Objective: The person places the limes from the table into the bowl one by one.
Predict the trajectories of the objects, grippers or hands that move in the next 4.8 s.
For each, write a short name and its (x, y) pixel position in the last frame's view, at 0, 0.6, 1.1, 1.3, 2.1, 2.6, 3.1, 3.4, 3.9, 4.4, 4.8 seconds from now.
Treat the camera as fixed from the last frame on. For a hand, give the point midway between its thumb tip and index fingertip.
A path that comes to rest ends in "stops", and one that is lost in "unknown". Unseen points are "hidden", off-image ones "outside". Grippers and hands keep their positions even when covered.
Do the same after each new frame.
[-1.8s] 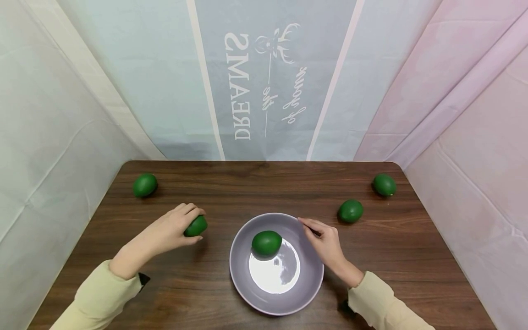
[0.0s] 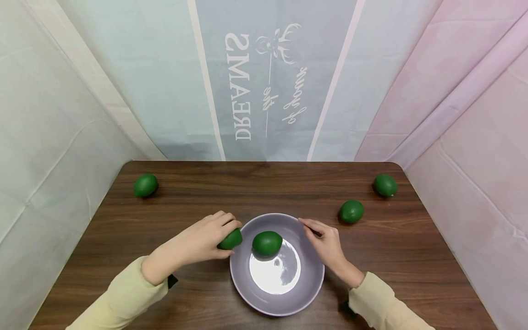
green lime: (230, 239) (239, 246) (244, 251) (248, 255) (254, 266) (254, 271) (254, 272) (255, 272) (256, 269) (256, 262) (253, 259)
left hand: (240, 243) (249, 250) (253, 255) (256, 259) (264, 272) (263, 277) (262, 279) (262, 278) (264, 274) (260, 260) (254, 250)

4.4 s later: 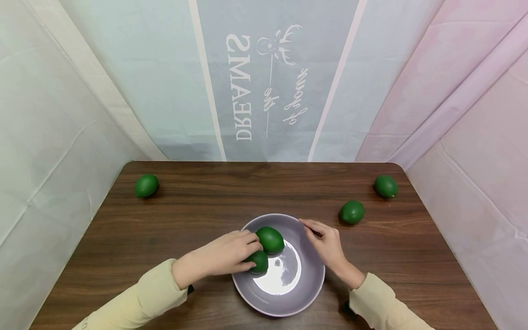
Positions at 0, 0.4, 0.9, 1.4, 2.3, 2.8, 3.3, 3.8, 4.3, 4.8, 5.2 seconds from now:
left hand: (261, 260) (255, 251) (243, 242) (234, 236) (221, 224) (216, 218) (210, 212) (203, 207) (198, 202) (191, 197) (186, 192)

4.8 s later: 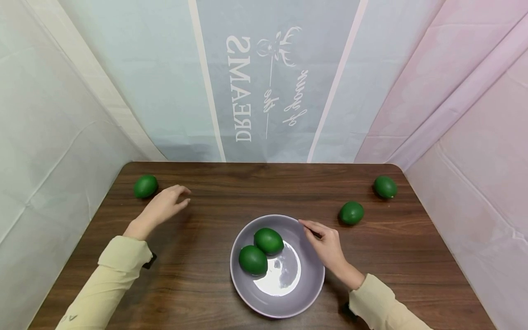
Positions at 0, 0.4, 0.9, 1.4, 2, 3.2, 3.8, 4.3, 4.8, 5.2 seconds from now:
left hand: (191, 198) (186, 194) (177, 187) (170, 181) (161, 177) (151, 176) (152, 179) (153, 183) stops

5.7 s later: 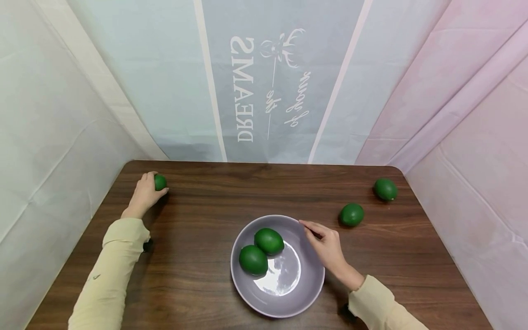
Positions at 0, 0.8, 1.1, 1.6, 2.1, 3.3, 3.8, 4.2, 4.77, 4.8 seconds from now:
green lime: (159, 183) (162, 182) (164, 180) (170, 179) (176, 179) (188, 178) (191, 179) (195, 183) (199, 187) (199, 187)
left hand: (161, 181) (165, 179) (167, 178) (173, 176) (180, 177) (194, 176) (198, 178) (201, 181) (206, 185) (206, 185)

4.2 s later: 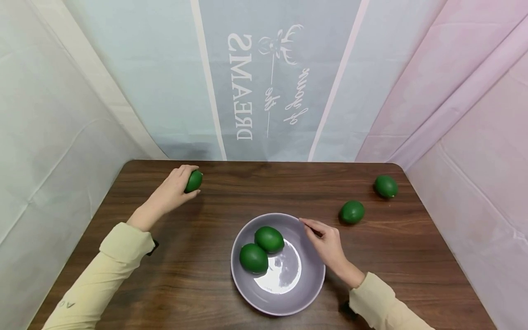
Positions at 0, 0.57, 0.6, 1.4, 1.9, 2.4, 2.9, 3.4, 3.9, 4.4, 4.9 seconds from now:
green lime: (194, 182) (198, 185) (198, 185) (207, 191) (212, 195) (218, 201) (225, 207) (231, 212) (237, 219) (242, 224) (247, 230)
left hand: (200, 180) (205, 184) (205, 184) (215, 190) (221, 195) (227, 200) (234, 206) (240, 212) (246, 220) (251, 226) (257, 233)

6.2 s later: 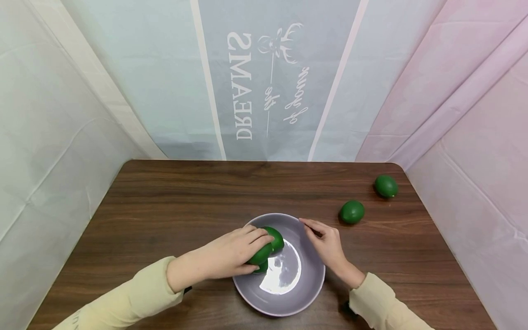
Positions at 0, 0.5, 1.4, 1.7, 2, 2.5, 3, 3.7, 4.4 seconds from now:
green lime: (260, 253) (263, 261) (267, 275) (268, 280) (269, 283) (271, 290) (266, 289) stops
left hand: (269, 256) (273, 264) (277, 279) (278, 284) (278, 288) (279, 292) (279, 279) (273, 252) (265, 234)

